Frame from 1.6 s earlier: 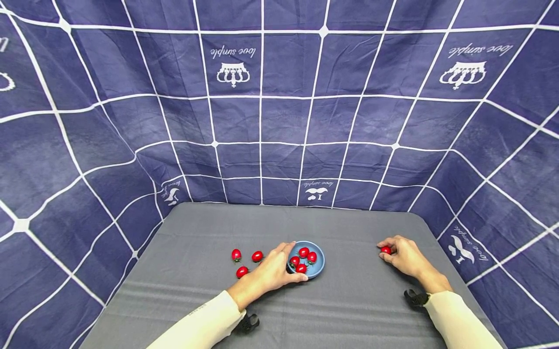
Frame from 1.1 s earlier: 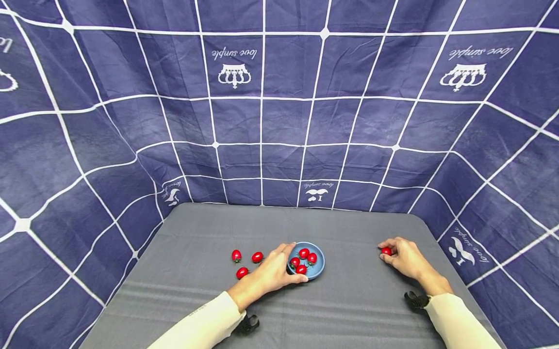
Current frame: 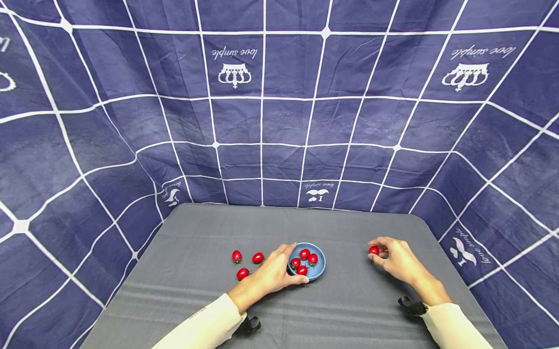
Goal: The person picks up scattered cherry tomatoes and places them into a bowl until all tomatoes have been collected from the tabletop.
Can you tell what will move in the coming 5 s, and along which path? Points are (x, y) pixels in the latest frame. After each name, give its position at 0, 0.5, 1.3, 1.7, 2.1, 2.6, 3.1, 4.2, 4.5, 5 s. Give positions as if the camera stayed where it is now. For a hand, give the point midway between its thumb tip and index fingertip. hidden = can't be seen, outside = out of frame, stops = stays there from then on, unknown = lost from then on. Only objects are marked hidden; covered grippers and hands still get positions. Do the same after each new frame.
red cherry tomato: (374, 251) (363, 251) (341, 255) (329, 257) (321, 259) (315, 260) (312, 270) stops
right hand: (368, 255) (357, 256) (334, 261) (323, 262) (314, 265) (309, 265) (307, 262) (308, 263) (307, 265) (303, 265)

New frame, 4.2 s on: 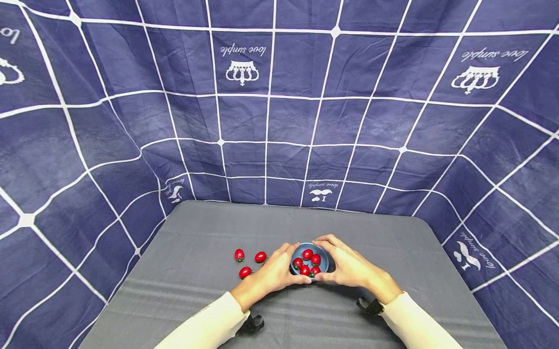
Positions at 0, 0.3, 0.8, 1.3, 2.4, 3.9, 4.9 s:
red cherry tomato: (239, 254) (239, 254) (239, 254) (239, 254) (239, 254) (256, 248) (287, 246)
left hand: (302, 266) (302, 266) (302, 266) (301, 263) (242, 252) (254, 252) (288, 251)

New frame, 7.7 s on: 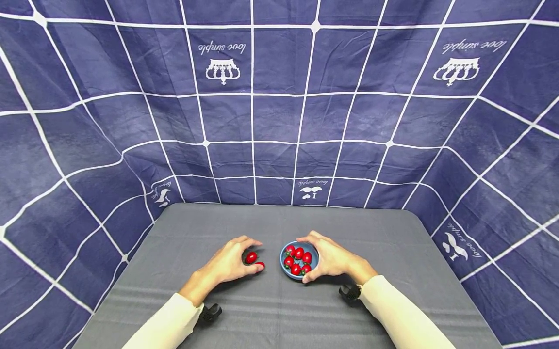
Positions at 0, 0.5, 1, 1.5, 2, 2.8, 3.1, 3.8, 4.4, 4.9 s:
red cherry tomato: (251, 258) (251, 258) (251, 257) (251, 257) (252, 256) (256, 251) (260, 248) (273, 247) (290, 250) (300, 254)
left hand: (258, 260) (250, 260) (250, 263) (249, 263) (249, 261) (253, 256) (257, 254) (271, 253) (290, 256) (300, 259)

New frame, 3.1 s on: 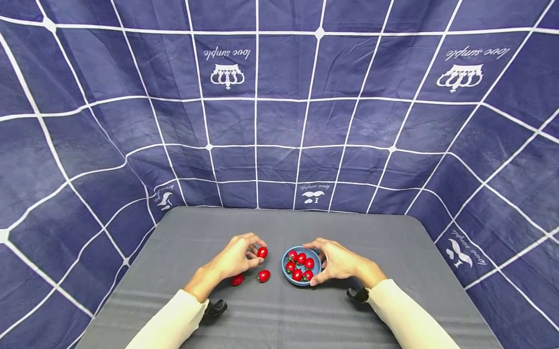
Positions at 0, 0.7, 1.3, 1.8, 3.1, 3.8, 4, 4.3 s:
red cherry tomato: (262, 252) (275, 252) (293, 254) (303, 259) (302, 265) stops
left hand: (260, 258) (274, 257) (293, 261) (303, 264) (288, 264) (265, 271) (257, 274) (248, 278)

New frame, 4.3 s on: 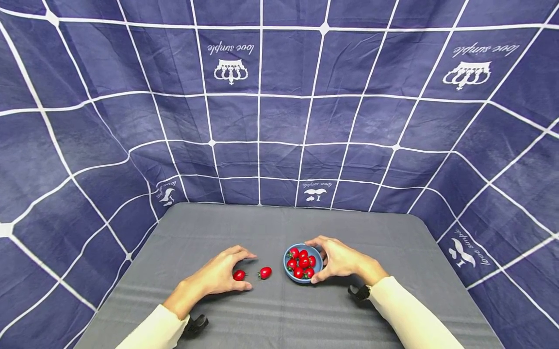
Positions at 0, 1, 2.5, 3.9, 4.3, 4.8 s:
red cherry tomato: (239, 275) (239, 276) (256, 260) (282, 255) (288, 256) (292, 256)
left hand: (250, 275) (240, 282) (256, 267) (283, 261) (291, 262) (294, 262)

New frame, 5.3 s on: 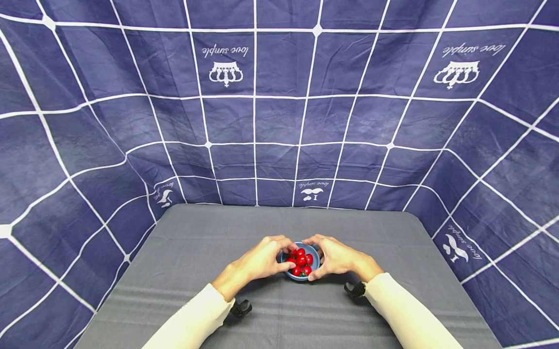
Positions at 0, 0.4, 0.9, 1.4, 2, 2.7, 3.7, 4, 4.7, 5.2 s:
left hand: (293, 262) (293, 261) (288, 261) (282, 262) (269, 271) (264, 277) (263, 279) (262, 279) (264, 277) (266, 271)

